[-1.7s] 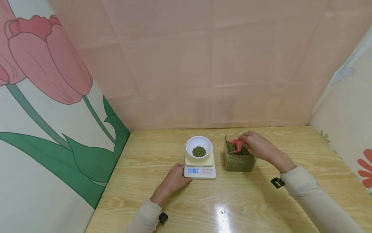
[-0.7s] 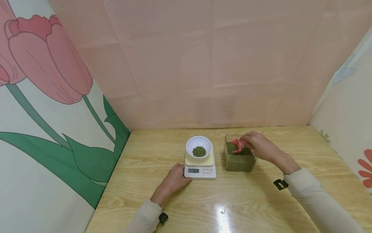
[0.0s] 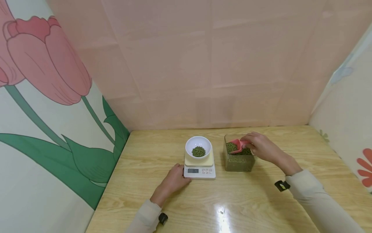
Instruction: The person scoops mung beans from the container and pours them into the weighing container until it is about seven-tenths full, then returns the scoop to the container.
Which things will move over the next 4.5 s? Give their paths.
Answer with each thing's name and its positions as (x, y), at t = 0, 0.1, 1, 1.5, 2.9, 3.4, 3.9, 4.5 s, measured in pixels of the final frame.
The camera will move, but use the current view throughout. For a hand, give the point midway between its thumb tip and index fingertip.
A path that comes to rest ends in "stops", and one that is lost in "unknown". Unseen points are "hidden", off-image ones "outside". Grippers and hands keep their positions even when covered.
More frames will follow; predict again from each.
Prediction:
pink plastic scoop: (237, 146) (237, 146) (238, 145) (239, 145) (241, 142) stops
right hand: (249, 144) (249, 144) (252, 143) (253, 144) (257, 142) stops

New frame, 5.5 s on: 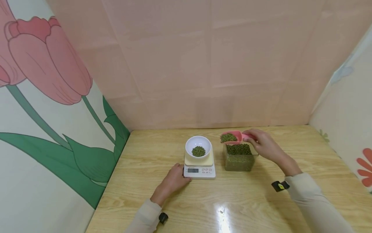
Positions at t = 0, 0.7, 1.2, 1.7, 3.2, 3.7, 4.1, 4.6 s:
pink plastic scoop: (234, 137) (229, 137) (225, 137) (221, 137) (215, 138) stops
right hand: (250, 137) (245, 137) (241, 137) (237, 137) (230, 137) (228, 138) stops

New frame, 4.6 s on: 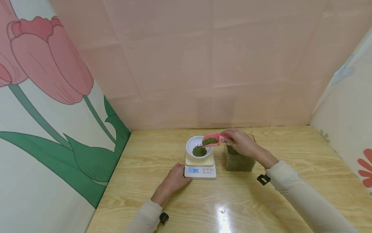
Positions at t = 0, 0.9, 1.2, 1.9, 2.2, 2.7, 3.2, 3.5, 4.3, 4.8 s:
pink plastic scoop: (213, 139) (211, 140) (210, 140) (211, 140) (211, 140) (212, 141) (212, 141) (213, 141) (215, 139) (220, 135)
right hand: (228, 139) (225, 139) (225, 140) (225, 139) (225, 139) (225, 140) (226, 141) (226, 141) (231, 139) (237, 138)

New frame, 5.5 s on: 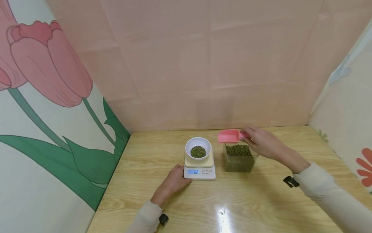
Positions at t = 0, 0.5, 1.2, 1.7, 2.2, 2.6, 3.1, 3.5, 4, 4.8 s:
pink plastic scoop: (231, 136) (238, 137) (245, 139) (246, 142) (246, 144) (244, 145) (243, 146) (242, 147) (240, 147) (238, 147)
right hand: (247, 138) (255, 139) (261, 139) (262, 142) (261, 142) (259, 144) (256, 146) (254, 146) (253, 146) (249, 147)

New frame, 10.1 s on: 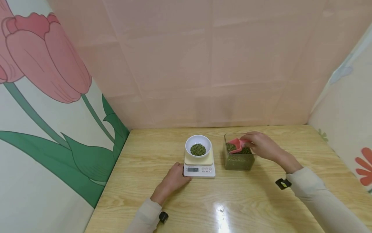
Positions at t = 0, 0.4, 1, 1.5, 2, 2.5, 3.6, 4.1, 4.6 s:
right hand: (248, 143) (249, 143) (251, 142) (253, 143) (253, 143) (255, 142) (257, 140) stops

